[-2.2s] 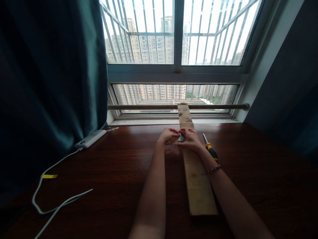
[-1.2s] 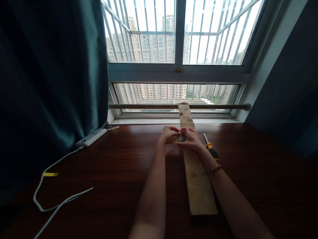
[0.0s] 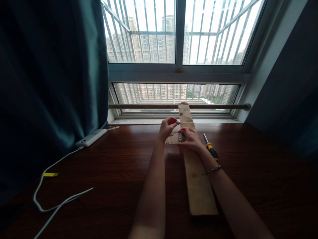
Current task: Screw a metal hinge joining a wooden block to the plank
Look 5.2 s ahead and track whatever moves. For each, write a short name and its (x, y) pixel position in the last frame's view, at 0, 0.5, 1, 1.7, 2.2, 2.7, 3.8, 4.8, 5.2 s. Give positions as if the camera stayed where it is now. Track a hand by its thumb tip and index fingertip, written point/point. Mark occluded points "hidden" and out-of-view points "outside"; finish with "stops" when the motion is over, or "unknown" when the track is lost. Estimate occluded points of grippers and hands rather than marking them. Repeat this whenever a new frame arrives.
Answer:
left hand: (179, 123)/(177, 122) (181, 134)/(179, 133) (181, 142)/(181, 140) stops
right hand: (179, 145)/(180, 131) (179, 145)/(180, 131) (179, 145)/(179, 131) (179, 145)/(179, 131) (179, 145)/(180, 131) (180, 145)/(179, 132) (179, 145)/(179, 136) stops

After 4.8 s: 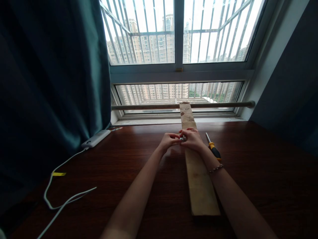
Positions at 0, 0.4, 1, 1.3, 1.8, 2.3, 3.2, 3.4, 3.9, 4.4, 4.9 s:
small wooden block: hidden hidden hidden (175, 149) (175, 148) (174, 147) (174, 145) (176, 143) (175, 137) hidden hidden
left hand: (182, 141)/(181, 138) (182, 141)/(181, 139) (182, 140)/(181, 139) (182, 140)/(181, 139) (182, 141)/(181, 139) (181, 141)/(181, 139) (180, 146)/(180, 139) (179, 149)/(179, 140) (177, 145)/(178, 131) (182, 141)/(182, 140) (182, 141)/(182, 140)
right hand: (181, 144)/(180, 137) (181, 144)/(180, 138) (180, 144)/(181, 139) (181, 144)/(180, 136) (181, 139)/(180, 134) (182, 139)/(180, 133) stops

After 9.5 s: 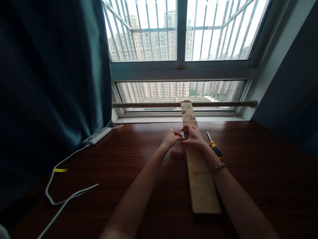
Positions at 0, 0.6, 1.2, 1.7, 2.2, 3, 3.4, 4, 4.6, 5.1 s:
small wooden block: hidden hidden hidden hidden (176, 135) (175, 135) (177, 136) (175, 138) (134, 155) (123, 156)
left hand: (182, 140)/(182, 137) (183, 138)/(183, 136) (183, 137)/(182, 136) (182, 136)/(181, 134) (176, 134)/(171, 139) (176, 134)/(170, 137) (175, 135)/(174, 138) (174, 136)/(171, 138) (136, 152)/(130, 156) (123, 149)/(118, 152)
right hand: (181, 143)/(183, 129) (181, 142)/(183, 129) (181, 142)/(183, 129) (182, 143)/(183, 129) (181, 142)/(181, 131) (182, 137)/(182, 136) (182, 136)/(183, 135) (187, 132)/(188, 128) (175, 155)/(176, 150) (161, 180)/(164, 174)

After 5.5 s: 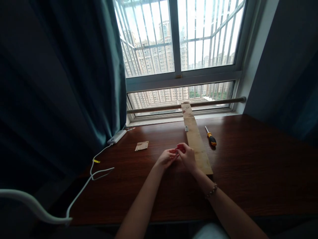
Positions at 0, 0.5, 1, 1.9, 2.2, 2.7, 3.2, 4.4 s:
left hand: (178, 156)/(180, 150) (181, 158)/(180, 155) (170, 150)/(170, 151) (153, 144)/(152, 145) (152, 144)/(151, 144) (154, 143)/(153, 140) (176, 150)/(177, 152) (184, 145)/(180, 138)
right hand: (178, 150)/(177, 147) (180, 151)/(179, 153) (177, 153)/(175, 150) (173, 160)/(171, 158) (173, 161)/(171, 158) (172, 161)/(170, 158) (182, 146)/(179, 147) (225, 134)/(222, 137)

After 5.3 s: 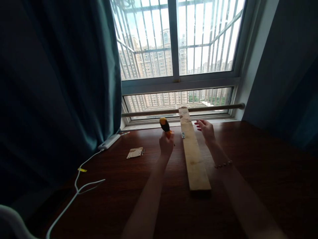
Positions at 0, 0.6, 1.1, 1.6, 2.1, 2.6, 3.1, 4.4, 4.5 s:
yellow and black screwdriver: (167, 130) (165, 123) (167, 123) (170, 122) (173, 122) (174, 122) (172, 121) (175, 120) (175, 120)
left hand: (172, 132)/(172, 133) (172, 120)/(172, 122) (174, 121)/(174, 122) (177, 122)/(176, 123) (181, 121)/(178, 123) (182, 123)/(177, 123) (178, 121)/(174, 119) (181, 122)/(176, 120) (180, 121)/(175, 118)
right hand: (197, 122)/(195, 122) (191, 134)/(185, 136) stops

